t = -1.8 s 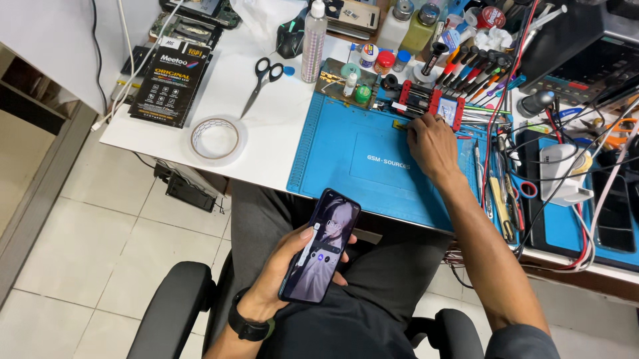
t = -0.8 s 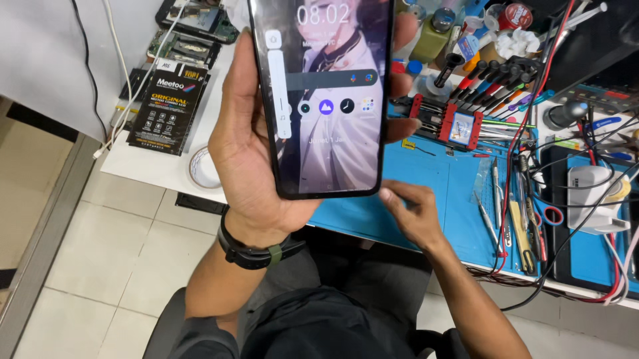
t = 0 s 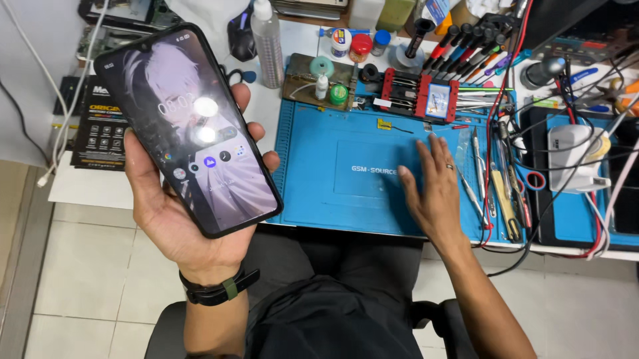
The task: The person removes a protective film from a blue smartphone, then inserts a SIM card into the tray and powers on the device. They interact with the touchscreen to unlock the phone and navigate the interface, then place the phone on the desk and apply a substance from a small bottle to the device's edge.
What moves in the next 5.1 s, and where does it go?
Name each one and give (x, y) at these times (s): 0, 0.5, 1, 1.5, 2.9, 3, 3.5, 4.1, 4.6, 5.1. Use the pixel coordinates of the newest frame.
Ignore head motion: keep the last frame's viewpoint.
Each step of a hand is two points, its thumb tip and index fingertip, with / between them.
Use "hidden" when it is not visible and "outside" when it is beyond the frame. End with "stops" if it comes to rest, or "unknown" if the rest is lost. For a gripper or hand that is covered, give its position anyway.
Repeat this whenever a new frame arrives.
blue smartphone: (188, 131) (206, 153) (219, 162) (226, 164) (346, 195) stops
roll of tape: (173, 182) (173, 182) (173, 182) (173, 182) (173, 182) (173, 182) (173, 182) (173, 182) (173, 182) (187, 169)
left hand: (131, 150)/(206, 90) (158, 163)/(213, 108) (171, 172)/(221, 121) (176, 176)/(230, 125) (381, 230)/(384, 215) (378, 229)/(381, 226) (355, 257)/(367, 259) (331, 289)/(342, 285) (201, 235)/(183, 234) (251, 211)/(239, 198)
right hand: (389, 192)/(397, 162) (369, 237)/(362, 210) (418, 175)/(428, 152) (325, 265)/(322, 226) (422, 257)/(410, 203) (415, 268)/(406, 209) (444, 291)/(397, 224) (370, 358)/(374, 266) (412, 256)/(422, 232) (200, 218)/(186, 189)

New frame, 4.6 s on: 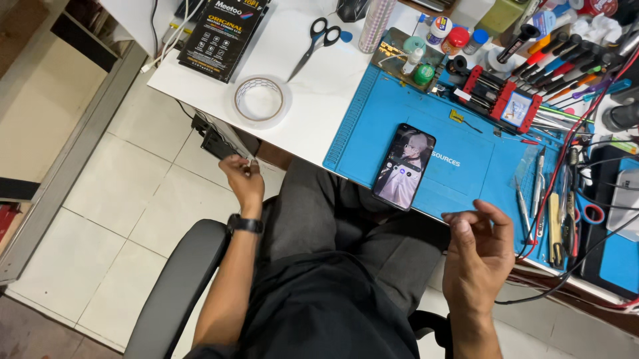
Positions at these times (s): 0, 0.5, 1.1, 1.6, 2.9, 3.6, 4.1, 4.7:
roll of tape: (261, 100) (275, 93) outside hidden hidden hidden hidden hidden
left hand: (252, 167)/(238, 160) (301, 163)/(294, 149) (282, 167)/(284, 161) (253, 149)/(253, 162) (332, 171)/(335, 154) (413, 156)/(411, 148) (355, 141)/(356, 139) (414, 187)/(402, 142)
right hand: (462, 229)/(479, 210) (270, 140)/(269, 109) outside unknown

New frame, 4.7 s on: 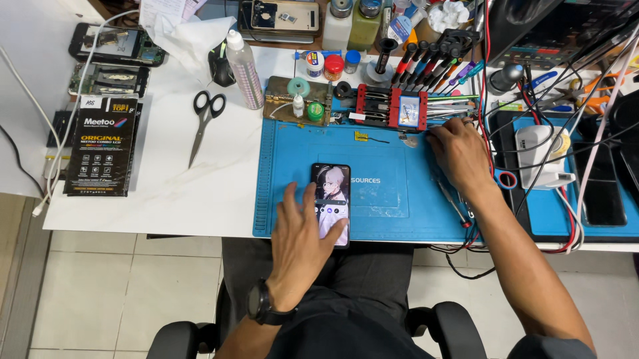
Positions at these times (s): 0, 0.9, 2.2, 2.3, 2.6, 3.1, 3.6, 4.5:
blue smartphone: (330, 204) (301, 157) (351, 209) (351, 210) (351, 208) (330, 187) (339, 236) (354, 252)
left hand: (340, 227)/(313, 190) (225, 179)/(277, 144) (304, 205)/(363, 186) (307, 204)/(363, 190) (308, 198)/(360, 194) (293, 190)/(339, 167) (316, 248)/(288, 215) (340, 250)/(340, 233)
right hand: (434, 144)/(434, 139) (393, 164)/(387, 153) (377, 148)/(375, 141) (378, 148)/(376, 142) (377, 148)/(377, 143) (360, 229)/(389, 183) (384, 235)/(411, 206) (374, 251)/(386, 233)

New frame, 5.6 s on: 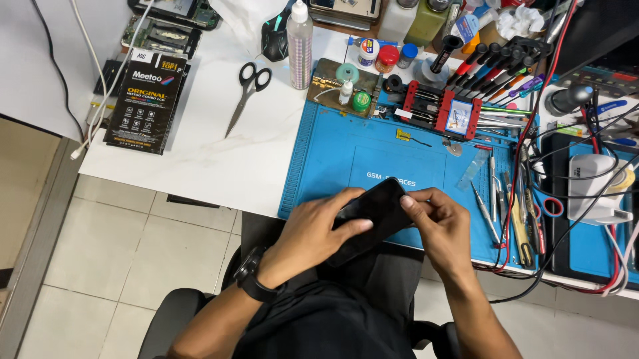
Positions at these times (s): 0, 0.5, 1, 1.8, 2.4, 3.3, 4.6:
blue smartphone: (365, 221) (352, 198) (349, 196) (355, 198) stops
black glue tube with white nozzle: hidden hidden hidden hidden (555, 160) (421, 234) (498, 249)
small white glue cap: hidden hidden hidden hidden (508, 177) hidden (350, 161)
left hand: (371, 225)/(368, 191) (363, 196)/(368, 177) (365, 198)/(364, 177) (369, 215)/(363, 180) (388, 225)/(390, 193) (407, 246)/(409, 241) (350, 163)/(338, 166)
right hand: (401, 207)/(399, 205) outside/(468, 352) outside (534, 136)/(537, 127) (610, 175)/(605, 178) (412, 236)/(419, 228) (478, 252)/(485, 230)

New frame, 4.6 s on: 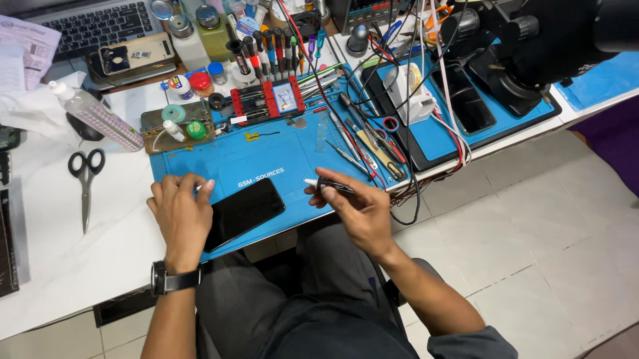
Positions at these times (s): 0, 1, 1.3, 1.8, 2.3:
blue smartphone: (240, 213) (240, 242) (228, 248) (212, 240) (223, 244)
black glue tube with white nozzle: (333, 186) (279, 183) (302, 184) (295, 219) (277, 259)
small white glue cap: (198, 188) (158, 180) stops
left hand: (212, 188)/(205, 197) (229, 230)/(220, 219) (209, 244)/(209, 230) (198, 241)/(196, 225) (221, 246)/(200, 235)
right hand: (321, 198)/(317, 178) (278, 195)/(280, 163) (295, 197)/(304, 162) (288, 223)/(289, 194) (279, 260)/(259, 240)

